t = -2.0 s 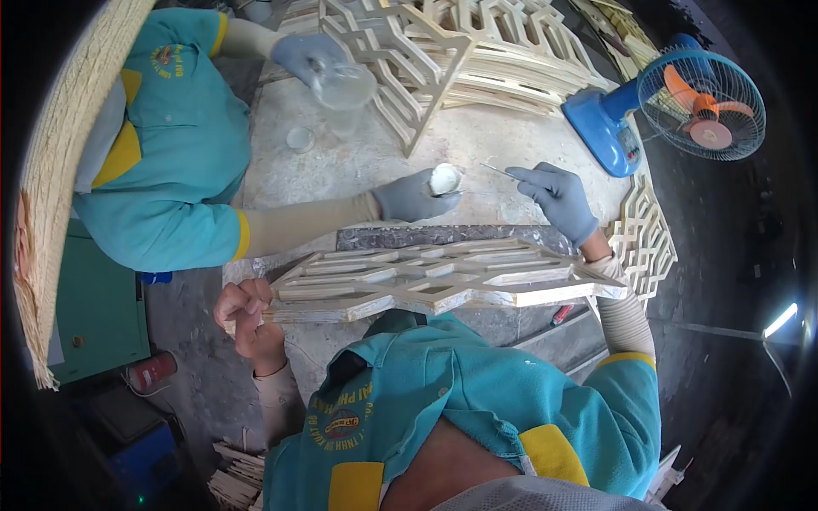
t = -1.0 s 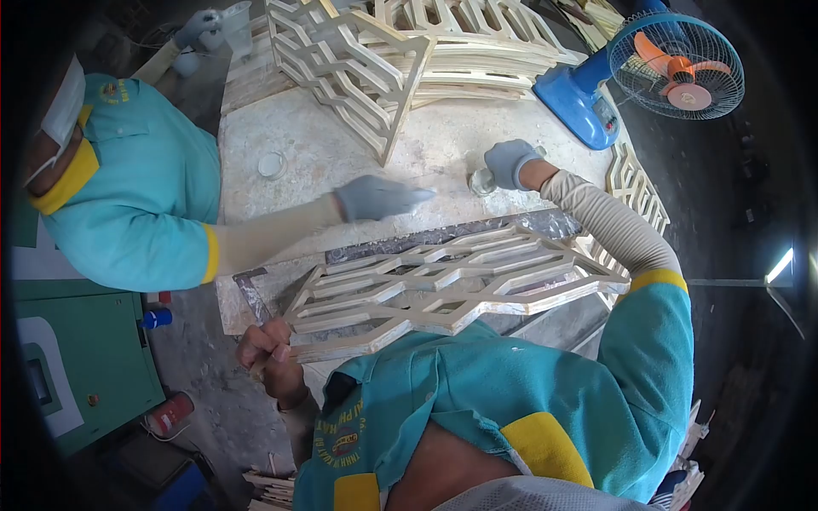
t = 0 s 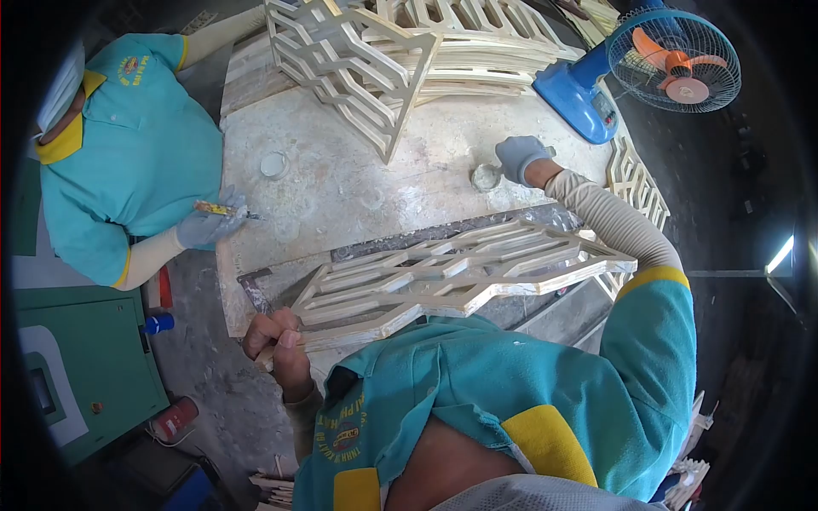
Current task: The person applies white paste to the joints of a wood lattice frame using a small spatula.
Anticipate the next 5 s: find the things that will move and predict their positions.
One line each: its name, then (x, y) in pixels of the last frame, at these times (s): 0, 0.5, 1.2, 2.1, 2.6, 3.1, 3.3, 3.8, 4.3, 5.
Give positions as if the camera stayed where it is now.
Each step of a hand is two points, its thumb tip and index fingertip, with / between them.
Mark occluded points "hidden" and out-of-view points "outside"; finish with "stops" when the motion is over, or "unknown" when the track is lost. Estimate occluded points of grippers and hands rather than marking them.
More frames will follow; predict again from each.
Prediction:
small cup of white paste: (486, 176) (486, 176) (486, 176) (486, 176) (486, 176) (486, 176) (486, 176) (440, 194) (435, 173) (416, 146)
small metal spatula: (548, 151) (547, 149) (551, 152) (541, 152) (499, 171) (500, 175) (493, 176) (463, 190) (455, 162) (462, 133)
left hand: (290, 335)/(277, 344) (284, 327)/(277, 335) (290, 330)/(280, 339) (291, 339)/(285, 343) (294, 389)/(307, 346) (274, 330)/(294, 293) (362, 256)/(376, 222) (430, 220)/(437, 181) (426, 185)/(435, 159) (385, 128)/(425, 132)
right hand: (504, 165)/(507, 159) (503, 165)/(506, 161) (511, 168)/(512, 166) (504, 175)/(506, 173) (508, 173)/(511, 168) (500, 183)/(497, 176) (488, 185)/(485, 182) (452, 193)/(450, 192) (450, 172)/(441, 167) (479, 137)/(476, 138)

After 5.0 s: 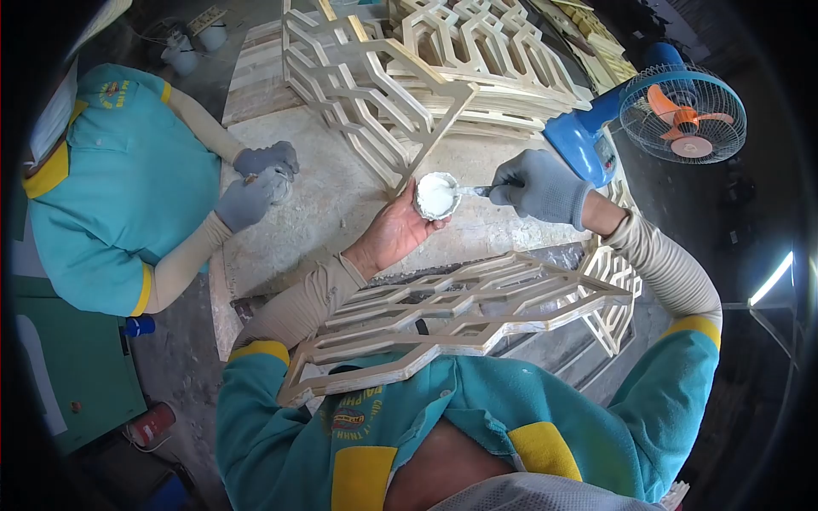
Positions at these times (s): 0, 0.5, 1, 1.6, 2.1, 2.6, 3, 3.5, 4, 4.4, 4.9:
small cup of white paste: (437, 197) (432, 193) (439, 208) (443, 215) (431, 206) (442, 196) (440, 196) (443, 192) (451, 209) (447, 241) (449, 228)
small metal spatula: (486, 190) (478, 185) (467, 193) (470, 212) (450, 223) (468, 197) (453, 216) (473, 198) (466, 186) (494, 145) (527, 137)
left hand: (407, 174)/(445, 180) (409, 175)/(445, 181) (418, 185)/(447, 202) (423, 191)/(447, 211) (408, 186)/(432, 198) (420, 175)/(447, 184) (418, 176)/(443, 180) (416, 171)/(446, 174) (428, 181)/(459, 195) (442, 201)/(463, 219) (450, 199)/(467, 219)
right hand: (502, 197)/(498, 197) (515, 193)/(485, 171) (495, 200)/(496, 198) (492, 216)/(498, 211) (455, 227)/(462, 231) (496, 203)/(495, 194) (463, 219)/(476, 223) (486, 195)/(505, 188) (485, 177)/(481, 165) (455, 219)/(451, 213) (475, 207)/(473, 196)

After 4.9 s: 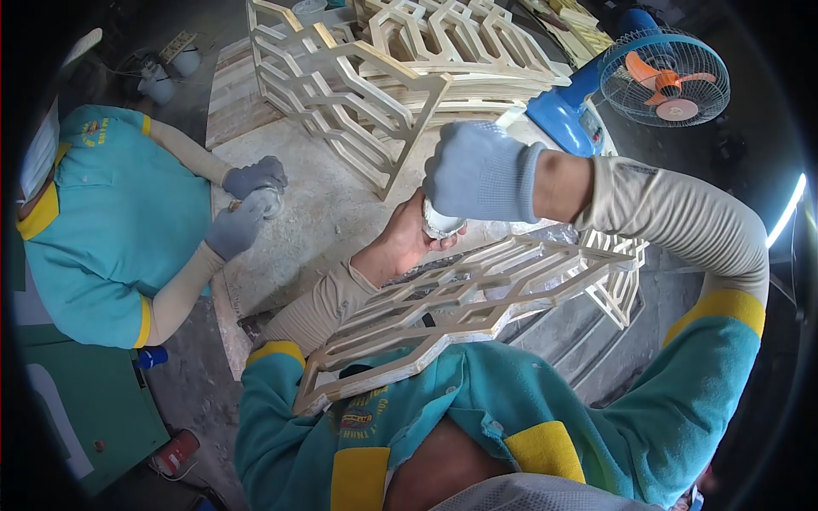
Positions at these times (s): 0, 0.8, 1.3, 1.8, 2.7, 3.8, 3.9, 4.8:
small cup of white paste: (442, 220) (432, 203) (419, 198) (426, 199) (411, 191) (417, 193) (423, 194) (427, 200)
small metal spatula: (507, 119) (457, 195) (436, 212) (434, 195) (470, 175) (492, 169) (490, 168) (530, 107)
left hand: (440, 191)/(459, 209) (414, 179)/(443, 192) (382, 181)/(410, 180) (393, 178)/(423, 176) (397, 174)/(426, 178) (405, 177)/(435, 182) (406, 173)/(437, 181) (409, 176)/(438, 188)
right hand: (465, 196)/(462, 184) (486, 199)/(483, 192) (436, 214)/(459, 219) (439, 192)/(454, 192) (506, 171)/(499, 159) (540, 170)/(489, 161) (535, 165)/(505, 155) (477, 164)/(470, 154)

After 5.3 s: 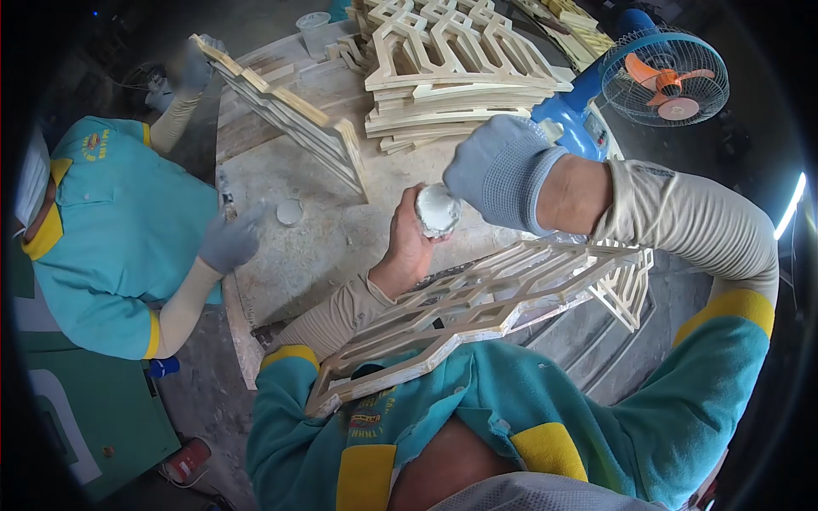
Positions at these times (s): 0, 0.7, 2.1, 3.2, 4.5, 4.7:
small cup of white paste: (437, 210) (441, 232) (430, 201) (433, 209) (437, 208) (438, 225)
small metal spatula: (547, 130) (481, 123) (459, 191) (519, 130) (519, 118) (482, 127)
right hand: (488, 184)/(486, 180) (450, 197)/(441, 194) (489, 183)/(483, 171) (466, 195)/(460, 183) (471, 180)/(472, 175) (450, 195)/(441, 189)

